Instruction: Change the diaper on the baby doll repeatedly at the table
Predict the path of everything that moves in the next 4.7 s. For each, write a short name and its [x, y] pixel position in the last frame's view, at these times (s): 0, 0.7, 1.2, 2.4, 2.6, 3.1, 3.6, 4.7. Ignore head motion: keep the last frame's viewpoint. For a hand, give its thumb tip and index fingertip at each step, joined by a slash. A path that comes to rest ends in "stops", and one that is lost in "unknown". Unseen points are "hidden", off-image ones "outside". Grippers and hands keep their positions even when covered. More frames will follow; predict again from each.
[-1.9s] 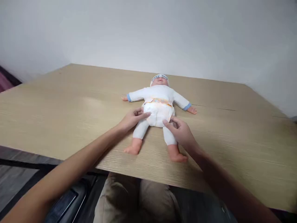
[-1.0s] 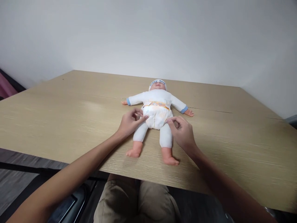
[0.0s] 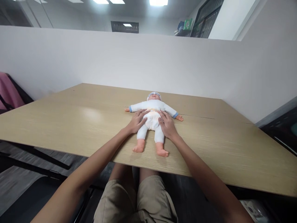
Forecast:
baby doll in white outfit: [153, 113] [153, 113] [154, 115] [170, 156] outside outside outside outside
white disposable diaper: [152, 120] [153, 120] [154, 122] [180, 174] outside outside outside outside
left hand: [147, 118]/[150, 111] [140, 110]/[137, 104] [144, 109]/[140, 103] [139, 151]/[130, 139] outside/[119, 211] outside outside outside
right hand: [159, 118]/[157, 110] [172, 116]/[176, 108] [166, 112]/[169, 110] [181, 133]/[178, 126] [185, 168]/[179, 154] [153, 204]/[149, 193] [157, 222]/outside [163, 200]/[164, 207]

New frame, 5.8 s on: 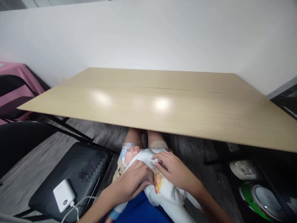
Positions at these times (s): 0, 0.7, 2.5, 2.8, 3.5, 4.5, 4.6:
baby doll in white outfit: [152, 177] [152, 179] [149, 180] [150, 180] [150, 181] [138, 194] [140, 192]
white disposable diaper: [167, 188] [179, 206] [155, 141] [155, 140] [154, 138] stops
left hand: [150, 183]/[152, 183] [179, 183]/[178, 168] [174, 199]/[182, 182] [173, 200]/[182, 183] [174, 199]/[181, 182] [108, 191]/[90, 185] [113, 186]/[100, 170]
right hand: [156, 163]/[152, 162] [174, 186]/[184, 199] [165, 145]/[165, 144] unknown

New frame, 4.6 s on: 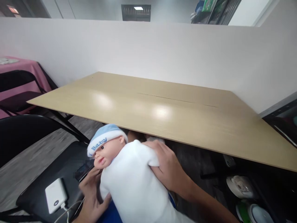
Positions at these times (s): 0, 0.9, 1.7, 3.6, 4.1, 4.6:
baby doll in white outfit: [139, 192] [165, 151] [163, 119] [164, 98] stops
left hand: [111, 186]/[100, 169] [143, 134]/[141, 129] [148, 111]/[140, 109] [144, 96]/[143, 92] [140, 97]/[138, 93] [140, 114]/[137, 108]
right hand: [151, 157]/[142, 147] [188, 141]/[191, 135] [178, 116]/[183, 116] unknown

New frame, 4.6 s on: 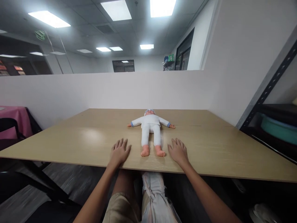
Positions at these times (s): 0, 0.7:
left hand: [129, 145]/[126, 140] [139, 205]/[142, 213]
right hand: [170, 143]/[173, 139] [153, 215]/[151, 193]

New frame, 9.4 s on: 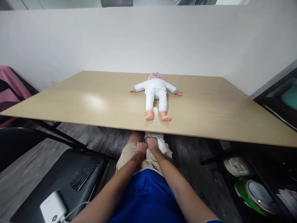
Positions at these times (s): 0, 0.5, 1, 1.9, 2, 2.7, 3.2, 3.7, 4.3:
white disposable diaper: [158, 146] [158, 150] [159, 150] [163, 145] [161, 145] [160, 153] [158, 145] [158, 134] [155, 133]

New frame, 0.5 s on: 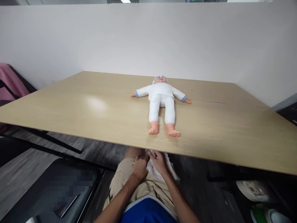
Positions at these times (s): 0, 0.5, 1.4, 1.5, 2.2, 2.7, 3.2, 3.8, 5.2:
baby doll in white outfit: [161, 95] [161, 95] [161, 95] [161, 95] [161, 95] [161, 95] [161, 95] [161, 95] [170, 84]
white disposable diaper: [160, 166] [162, 168] [176, 189] [171, 182] [167, 188] [163, 170] [163, 154] [160, 151] [158, 134]
left hand: [148, 164]/[148, 160] [158, 157]/[158, 163] outside/[161, 187] [159, 204]/[159, 175] [160, 188]/[161, 170] [153, 187]/[151, 182] [143, 144]/[142, 141] [139, 127]/[143, 118] [168, 88]/[175, 77]

